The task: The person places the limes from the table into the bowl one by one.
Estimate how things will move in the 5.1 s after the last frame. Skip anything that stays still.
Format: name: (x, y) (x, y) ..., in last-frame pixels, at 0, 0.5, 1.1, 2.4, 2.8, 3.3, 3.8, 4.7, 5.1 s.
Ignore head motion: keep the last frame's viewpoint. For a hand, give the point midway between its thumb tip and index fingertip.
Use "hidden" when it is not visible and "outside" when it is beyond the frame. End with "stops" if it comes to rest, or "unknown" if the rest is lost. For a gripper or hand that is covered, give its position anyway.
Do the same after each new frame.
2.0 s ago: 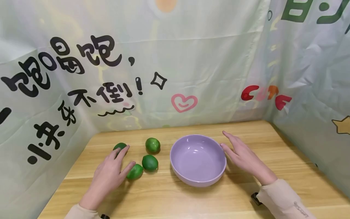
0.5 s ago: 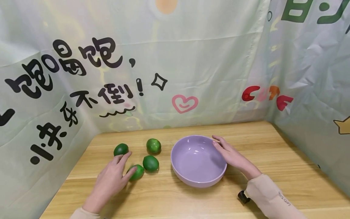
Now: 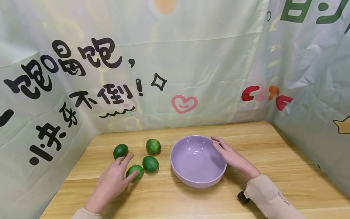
bright green lime: (135, 173) (135, 173) (135, 173) (135, 173) (136, 173) (135, 173) (134, 168) (159, 149) (170, 149)
left hand: (138, 164) (139, 164) (139, 165) (142, 169) (143, 170) (142, 171) (141, 165) (167, 148) (178, 149)
right hand: (215, 140) (218, 142) (220, 145) stops

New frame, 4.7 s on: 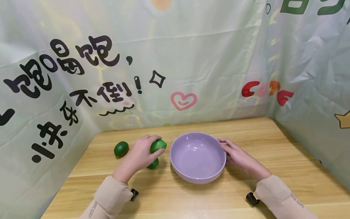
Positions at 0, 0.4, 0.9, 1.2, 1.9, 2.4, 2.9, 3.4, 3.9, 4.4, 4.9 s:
bright green lime: (158, 146) (169, 146) (180, 150) (183, 153) (187, 158) (188, 160) stops
left hand: (166, 146) (177, 146) (188, 150) (191, 154) (195, 160) (196, 162) (196, 164) (195, 165) (195, 165) (196, 164) (194, 157)

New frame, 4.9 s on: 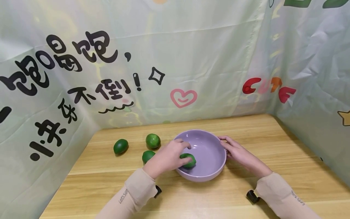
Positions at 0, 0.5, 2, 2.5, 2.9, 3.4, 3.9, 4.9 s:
left hand: (194, 156) (182, 146) (134, 138) (129, 140) (129, 141) stops

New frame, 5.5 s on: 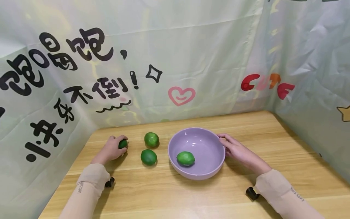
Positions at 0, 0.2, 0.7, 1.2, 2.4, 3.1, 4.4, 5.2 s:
dark green lime: (121, 144) (122, 144) (126, 142) (133, 138) (152, 133) (160, 135) (184, 139) (187, 145)
left hand: (129, 144) (130, 143) (133, 143) (139, 139) (159, 134) (169, 136) (192, 141) (196, 147)

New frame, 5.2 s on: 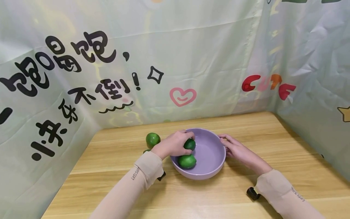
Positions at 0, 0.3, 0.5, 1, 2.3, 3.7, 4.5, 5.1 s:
dark green lime: (188, 145) (189, 148) (189, 148) (189, 149) stops
left hand: (196, 147) (197, 150) (198, 150) (198, 151) (195, 148) (176, 141) (164, 150) (161, 156)

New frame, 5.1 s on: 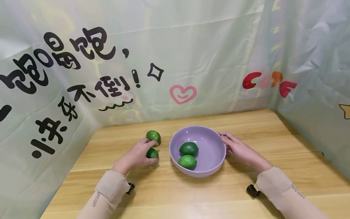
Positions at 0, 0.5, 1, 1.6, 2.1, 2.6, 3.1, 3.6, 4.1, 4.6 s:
green lime: (151, 155) (151, 155) (150, 156) (149, 157) (149, 154) (149, 152) (149, 147) (152, 142) (160, 138) (171, 134)
left hand: (161, 154) (159, 157) (159, 159) (158, 159) (157, 157) (158, 155) (158, 150) (161, 146) (169, 141) (180, 136)

